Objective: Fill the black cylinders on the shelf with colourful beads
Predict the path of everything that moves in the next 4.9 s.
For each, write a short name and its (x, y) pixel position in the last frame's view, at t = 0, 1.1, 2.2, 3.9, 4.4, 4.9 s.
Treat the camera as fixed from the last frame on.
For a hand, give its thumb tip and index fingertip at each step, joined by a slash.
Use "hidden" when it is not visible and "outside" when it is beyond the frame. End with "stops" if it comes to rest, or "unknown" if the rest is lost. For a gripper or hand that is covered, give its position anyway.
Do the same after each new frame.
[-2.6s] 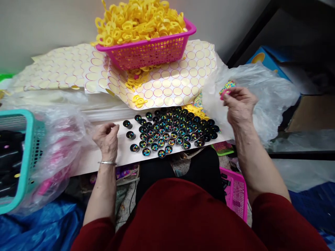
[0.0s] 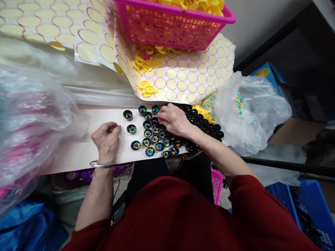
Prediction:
small pink scoop: (160, 120) hidden (153, 121) hidden hidden hidden
right hand: (160, 119)/(158, 122) (229, 105)/(233, 109) (152, 121)/(149, 123) (257, 111)/(253, 106) (231, 104)/(228, 103) (224, 103)/(224, 103)

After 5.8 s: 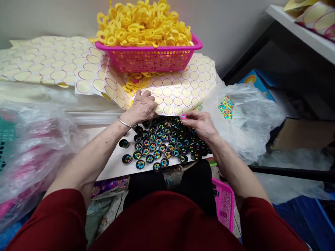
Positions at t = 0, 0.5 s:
small pink scoop: (183, 118) (165, 119)
right hand: (181, 120)/(183, 118) (166, 119)/(166, 121)

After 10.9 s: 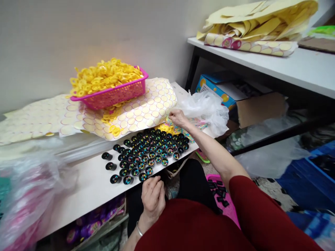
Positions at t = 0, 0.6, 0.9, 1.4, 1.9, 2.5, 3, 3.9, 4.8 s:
bunch of black cylinders: (147, 152) (147, 152) (149, 151) (147, 151) (144, 152) (143, 152) (138, 153) stops
left hand: (160, 183)/(164, 180) (167, 167)/(168, 160) (179, 166)/(178, 156) (173, 163)/(173, 154) (173, 164)/(176, 156) (165, 165)/(169, 158) (159, 166)/(163, 160) (160, 170)/(165, 164) (177, 158)/(171, 151)
right hand: (170, 116)/(168, 118) (187, 126)/(184, 128) (185, 143)/(182, 131) (176, 144)/(177, 134) (172, 143)/(172, 138) (168, 145)/(169, 140) (163, 148)/(165, 141) (182, 139)/(178, 138) (191, 139)/(188, 141)

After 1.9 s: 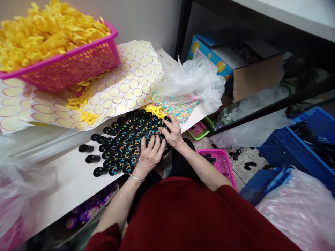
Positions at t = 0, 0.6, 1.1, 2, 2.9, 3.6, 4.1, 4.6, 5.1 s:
bunch of black cylinders: (128, 141) (126, 140) (121, 142) stops
left hand: (163, 149)/(165, 140) (154, 151)/(157, 143) (147, 153)/(151, 146) (149, 157)/(153, 151) (166, 142)/(159, 136) (167, 142)/(163, 137) (168, 143)/(163, 135) (168, 143)/(162, 136) (173, 154)/(172, 147)
right hand: (159, 128)/(160, 121) (154, 130)/(155, 124) (150, 133)/(152, 126) (170, 121)/(167, 120) (181, 120)/(177, 123) (167, 116)/(164, 116) (175, 111)/(172, 112) (166, 112)/(165, 115) (175, 148)/(176, 147)

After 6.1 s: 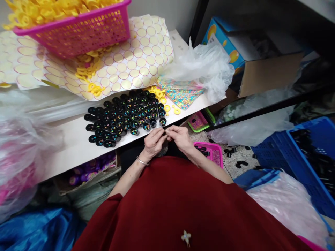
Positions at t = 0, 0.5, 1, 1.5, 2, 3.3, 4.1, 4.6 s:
yellow plastic ring piece: (176, 110) (176, 110) (176, 110) (176, 110) (176, 110) (177, 110) (176, 116) (168, 120)
left hand: (165, 135)/(167, 132) (164, 128)/(160, 123) (164, 126)/(160, 122) (164, 126)/(161, 122) (164, 126)/(160, 121) (166, 128)/(162, 123) (166, 125)/(163, 119) (168, 125)/(168, 124)
right hand: (165, 129)/(165, 133) (164, 119)/(165, 122) (163, 120)/(164, 123) (163, 120)/(163, 123) (163, 119)/(164, 123) (175, 112)/(176, 108) (173, 117)/(174, 117) (166, 122)/(165, 116)

